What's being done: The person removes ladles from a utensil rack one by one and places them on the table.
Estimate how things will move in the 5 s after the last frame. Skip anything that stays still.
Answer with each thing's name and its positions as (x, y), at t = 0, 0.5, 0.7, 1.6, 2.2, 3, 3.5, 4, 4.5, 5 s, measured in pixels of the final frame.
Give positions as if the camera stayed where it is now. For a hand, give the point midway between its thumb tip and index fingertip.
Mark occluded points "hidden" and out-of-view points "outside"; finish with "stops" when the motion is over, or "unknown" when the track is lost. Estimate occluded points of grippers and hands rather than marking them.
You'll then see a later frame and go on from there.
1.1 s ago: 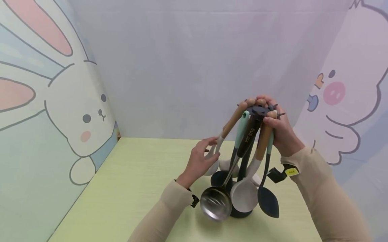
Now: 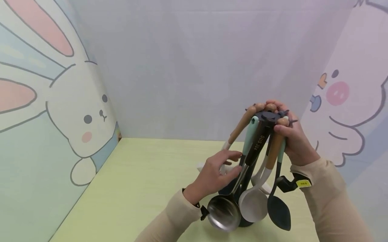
black ladle with mint handle: (243, 157) (243, 157) (243, 157) (246, 157) (245, 156) (244, 157) (239, 160) (234, 167) (225, 167) (210, 163)
left hand: (242, 164) (250, 171) (244, 160) (251, 154) (252, 153) (250, 155) (245, 161) (240, 168) (231, 165) (216, 161)

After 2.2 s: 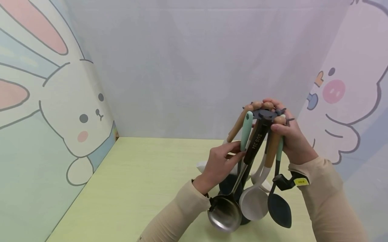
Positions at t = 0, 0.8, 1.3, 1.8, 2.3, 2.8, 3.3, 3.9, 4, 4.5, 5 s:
black ladle with mint handle: (241, 155) (240, 155) (235, 159) (230, 166) (221, 166) (207, 162) (193, 159) (177, 157) (174, 157) (164, 158) (156, 161)
left hand: (248, 152) (246, 154) (241, 160) (236, 167) (227, 163) (212, 160) (198, 155) (182, 152) (180, 152) (169, 152) (161, 153)

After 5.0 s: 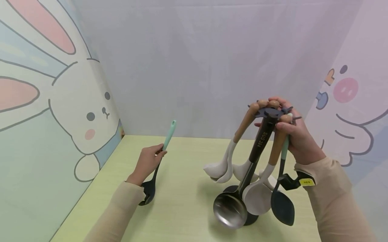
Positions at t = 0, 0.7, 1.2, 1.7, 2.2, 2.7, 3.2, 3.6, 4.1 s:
black ladle with mint handle: (160, 160) (144, 164) (133, 168) (126, 172) (121, 176) (121, 178) (121, 181) stops
left hand: (165, 152) (148, 155) (138, 158) (130, 163) (125, 168) (125, 172) (124, 174) stops

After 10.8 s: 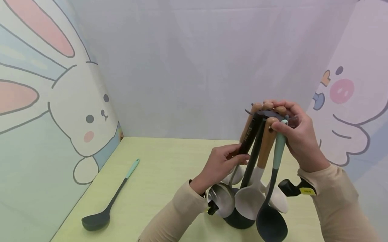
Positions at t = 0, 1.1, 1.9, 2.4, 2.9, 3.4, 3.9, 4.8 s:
steel ladle with dark handle: (238, 164) (234, 165) (219, 165) (207, 165) (193, 165) (184, 168) (174, 172) (161, 178)
left hand: (252, 156) (247, 157) (232, 157) (217, 155) (202, 154) (192, 154) (183, 156) (170, 160)

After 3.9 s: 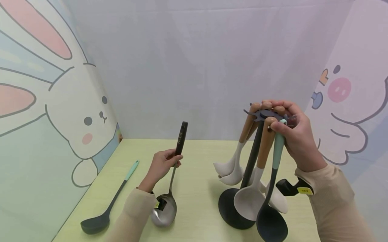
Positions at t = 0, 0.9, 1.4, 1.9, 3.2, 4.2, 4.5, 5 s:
steel ladle with dark handle: (173, 173) (161, 179) (154, 183) (149, 186) (142, 190) (137, 192) (135, 193) (134, 193)
left hand: (182, 157) (169, 161) (163, 165) (159, 168) (151, 173) (145, 176) (144, 177) (143, 179)

